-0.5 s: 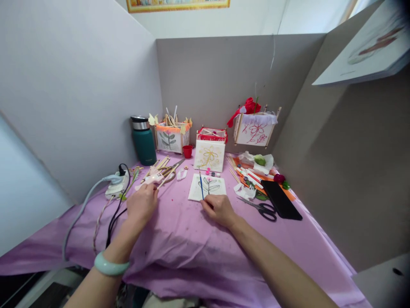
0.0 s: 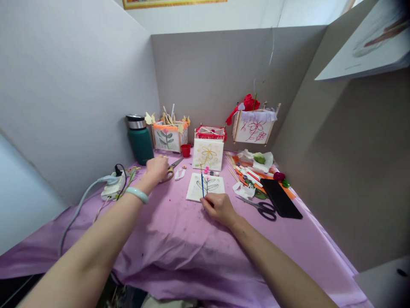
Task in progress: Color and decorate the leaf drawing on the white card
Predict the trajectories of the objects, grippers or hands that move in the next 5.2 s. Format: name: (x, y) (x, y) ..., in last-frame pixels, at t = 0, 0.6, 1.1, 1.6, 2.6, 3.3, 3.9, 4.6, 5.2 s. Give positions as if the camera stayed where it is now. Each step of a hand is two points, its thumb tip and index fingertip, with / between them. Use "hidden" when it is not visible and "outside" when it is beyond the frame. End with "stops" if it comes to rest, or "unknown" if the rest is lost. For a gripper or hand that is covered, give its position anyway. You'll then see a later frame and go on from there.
small paint-stained white tissue: (180, 174) (190, 167) (195, 177) (194, 176) (192, 181) (191, 179) (194, 178) (190, 170) (195, 174)
long wooden stick: (162, 175) (166, 167) stops
left hand: (170, 161)/(168, 157) (191, 170)/(191, 167) (195, 180)/(197, 172) (194, 178)/(196, 173) (195, 175)/(195, 177) (193, 175)/(191, 176) (195, 175)/(193, 175) (186, 169)/(186, 173) (194, 174)/(194, 176)
right hand: (203, 201)/(207, 209) (205, 198)/(210, 207) (202, 204)/(208, 212) (203, 205)/(207, 212) (197, 199)/(200, 210) (200, 197)/(201, 206) (201, 195)/(198, 204) (199, 199)/(196, 204) (203, 195)/(200, 202)

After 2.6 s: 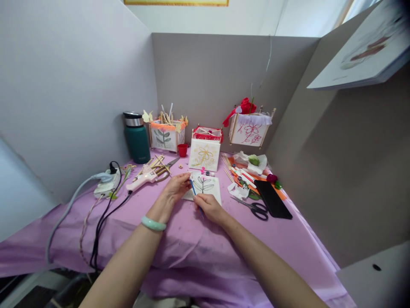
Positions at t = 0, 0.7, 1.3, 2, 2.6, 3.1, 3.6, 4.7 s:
small paint-stained white tissue: (189, 180) (188, 178) (190, 177) (187, 169) (192, 173) (191, 177) (189, 176) (192, 178)
left hand: (192, 174)/(192, 176) (190, 174)/(188, 175) (192, 175)/(190, 174) (184, 168)/(183, 172) (191, 173)/(191, 175) (192, 173)/(188, 177) (190, 173)/(186, 175) (194, 177)/(192, 176)
right hand: (194, 198)/(196, 209) (196, 196)/(197, 205) (197, 194)/(194, 203) (195, 198)/(192, 203) (199, 194)/(196, 201) (199, 193)/(201, 191) (198, 193)/(200, 196) (201, 191)/(200, 197)

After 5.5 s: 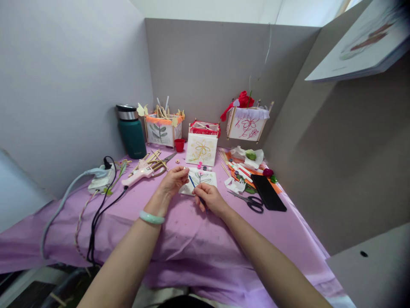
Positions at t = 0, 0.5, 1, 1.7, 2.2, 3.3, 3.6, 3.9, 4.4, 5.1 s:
blue paintbrush: (193, 184) (195, 187) (197, 187) (195, 184) (197, 180) (213, 173) (225, 177) hidden hidden hidden
small paint-stained white tissue: (187, 173) (188, 174) (188, 172) (188, 174) (188, 170) (177, 167) (171, 168) (171, 167) stops
left hand: (189, 170)/(185, 172) (190, 171)/(187, 172) (189, 168)/(188, 171) (192, 170)/(189, 173) (188, 167)/(187, 171) (177, 164)/(177, 171) (174, 171)/(171, 165) (188, 165)/(190, 165) (199, 166)/(197, 165) (200, 166)/(197, 166)
right hand: (194, 189)/(194, 194) (196, 188)/(195, 193) (199, 185)/(195, 191) (198, 188)/(195, 194) (198, 186)/(198, 189) (212, 176)/(210, 181) (224, 178)/(227, 173) (219, 172)/(217, 174) (203, 167)/(204, 166) (207, 166)/(208, 165)

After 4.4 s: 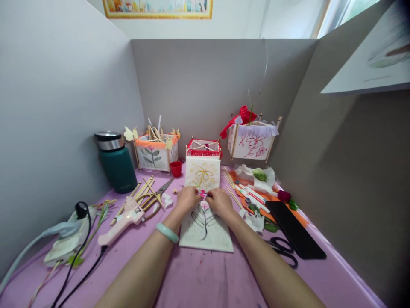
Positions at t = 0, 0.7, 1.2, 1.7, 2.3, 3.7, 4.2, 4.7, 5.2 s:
small pink paint pot: (202, 194) (202, 193) (202, 189) (205, 187) (207, 191) (209, 190) stops
left hand: (202, 196)/(198, 194) (203, 196)/(199, 195) (204, 192)/(203, 191) (209, 188)/(206, 187) (206, 190)/(206, 194) (209, 186)/(209, 191) (211, 186)/(211, 191) (211, 188)/(208, 190) (210, 187)/(209, 187)
right hand: (207, 197)/(208, 195) (211, 195)/(213, 194) (207, 194)/(205, 187) (207, 191)/(206, 188) (206, 192)/(208, 192) (208, 191)/(207, 191) (210, 189)/(210, 192) (208, 193)/(206, 189) (209, 189)/(210, 190)

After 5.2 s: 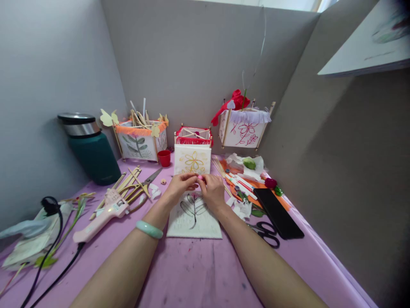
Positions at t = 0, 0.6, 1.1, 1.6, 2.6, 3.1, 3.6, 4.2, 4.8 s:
small pink paint pot: (199, 178) (196, 181) (190, 180) hidden hidden hidden hidden hidden hidden
strip of dark mini paint pots: hidden hidden (205, 187) (196, 184) (215, 157) (214, 159) (213, 159) hidden hidden
left hand: (199, 177)/(198, 177) (198, 179)/(194, 181) (194, 182)/(192, 179) (190, 187)/(190, 187) (183, 191)/(185, 190) (182, 195)/(185, 194) (181, 193)/(184, 195) (148, 241)/(147, 256) outside
right hand: (198, 179)/(200, 180) (195, 183)/(196, 186) (213, 175)/(211, 173) (195, 188)/(195, 183) (215, 158)/(217, 157) (214, 164)/(213, 164) (217, 164)/(215, 163) (149, 248)/(143, 248) (180, 243)/(174, 239)

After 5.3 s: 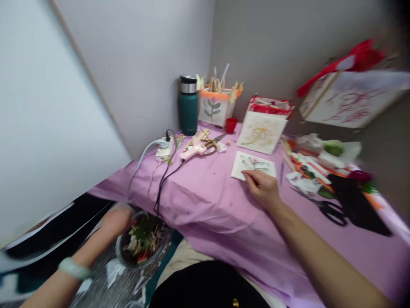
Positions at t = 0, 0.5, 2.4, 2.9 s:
left hand: (134, 221)/(129, 222) (223, 211)/(225, 205) unknown
right hand: (246, 177)/(241, 174) (279, 169)/(274, 166) unknown

